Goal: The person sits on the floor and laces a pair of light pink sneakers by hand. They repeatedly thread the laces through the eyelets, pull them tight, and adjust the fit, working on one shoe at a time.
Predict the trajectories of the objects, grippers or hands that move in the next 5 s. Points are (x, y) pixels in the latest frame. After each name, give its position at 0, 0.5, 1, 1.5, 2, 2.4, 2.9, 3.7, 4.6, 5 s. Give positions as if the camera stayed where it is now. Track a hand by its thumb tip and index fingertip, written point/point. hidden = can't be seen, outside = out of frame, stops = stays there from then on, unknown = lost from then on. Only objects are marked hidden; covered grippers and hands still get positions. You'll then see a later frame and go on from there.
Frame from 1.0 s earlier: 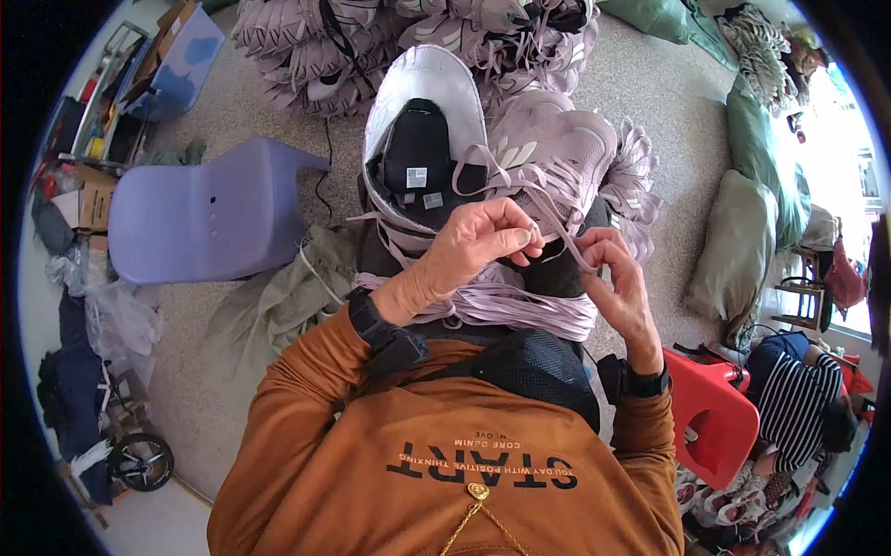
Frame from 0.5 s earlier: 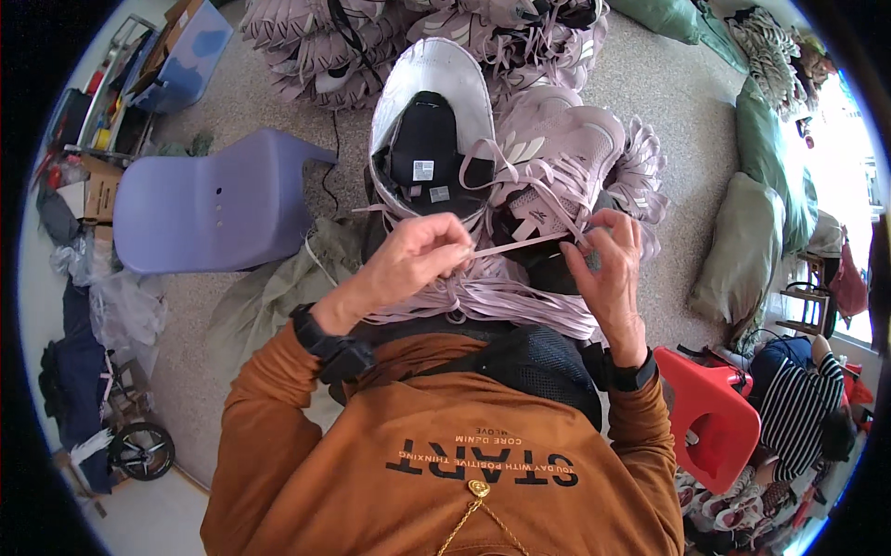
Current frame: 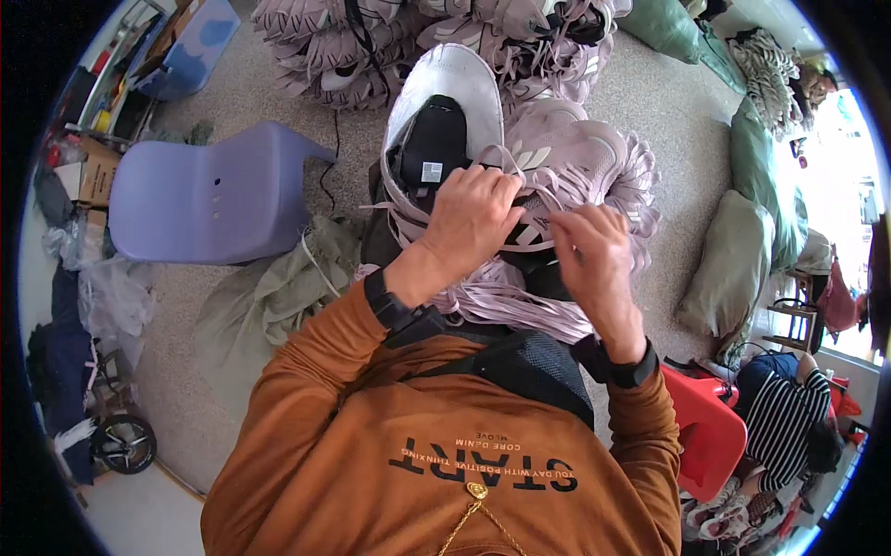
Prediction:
light pink sneaker upper: (574, 188) (573, 186) (566, 185) (574, 183) (574, 183) (574, 183) (574, 183) (568, 186) (468, 106) (456, 114)
light pink sneaker upper: hidden hidden hidden hidden hidden hidden hidden hidden (554, 137) (554, 160)
stack of white-lined pink sneaker uppers: (440, 132) (440, 132) (440, 132) (440, 132) (440, 132) (440, 132) (440, 132) (443, 138) (449, 223) (449, 223)
left hand: (515, 210)/(514, 184) (515, 205)/(514, 194) (526, 197)/(521, 189) (519, 172)/(519, 162) (525, 177)/(533, 162) (517, 169)/(518, 161) (519, 178)/(519, 171) (463, 229)/(454, 223) (479, 325)/(491, 313) (465, 208)/(454, 193)
right hand: (558, 230)/(558, 218) (565, 242)/(572, 245) (585, 289)/(587, 288) (570, 290)/(573, 286) (540, 299)/(537, 293) (575, 314)/(575, 314) (600, 306)/(592, 309) (593, 238)/(593, 219) (434, 174)/(420, 136) (588, 177)/(595, 137)

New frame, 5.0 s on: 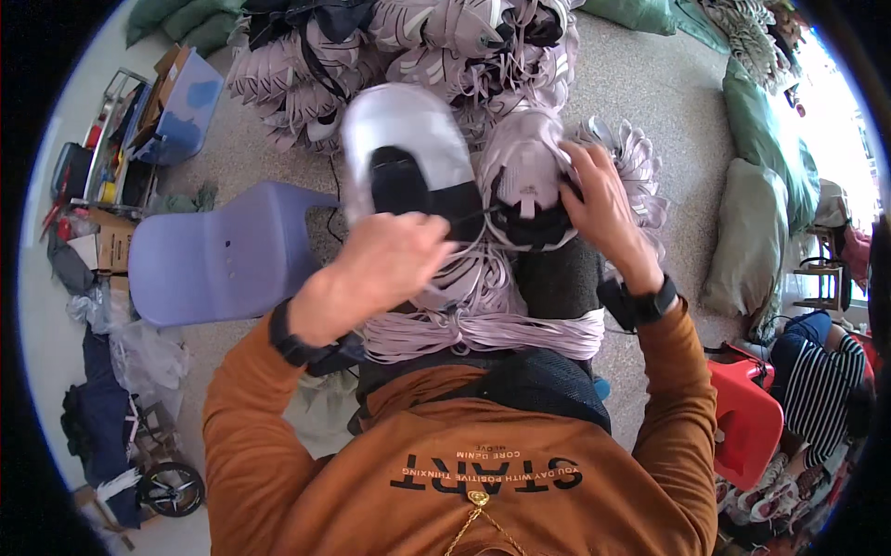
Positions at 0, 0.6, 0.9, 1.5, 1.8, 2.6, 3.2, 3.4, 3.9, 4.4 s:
light pink sneaker upper: (408, 167) (414, 175) (411, 206) stops
light pink sneaker upper: (529, 181) (532, 201) (537, 208) (520, 207) (531, 200) (530, 214) (530, 214) (530, 214) (539, 200) (532, 204)
flat pink shoelace: hidden hidden hidden hidden hidden (518, 324) (505, 287) (561, 293) (567, 315) (568, 309)
left hand: (445, 250)/(432, 237) (445, 243)/(440, 228) (481, 257)/(472, 235) (485, 254)/(479, 243) (497, 246)/(493, 229) (473, 320)/(488, 311) (377, 253)/(392, 246) (403, 279)/(409, 273) (549, 262)/(537, 245) (550, 249)/(546, 219)
right hand: (568, 190)/(566, 146) (569, 251)/(573, 215) (550, 266)/(570, 223) (544, 273)/(558, 227) (567, 262)/(578, 225) (556, 327)/(555, 322) (643, 310)/(634, 343) (723, 295)/(712, 323) (625, 261)/(612, 258) (566, 226)/(565, 226)

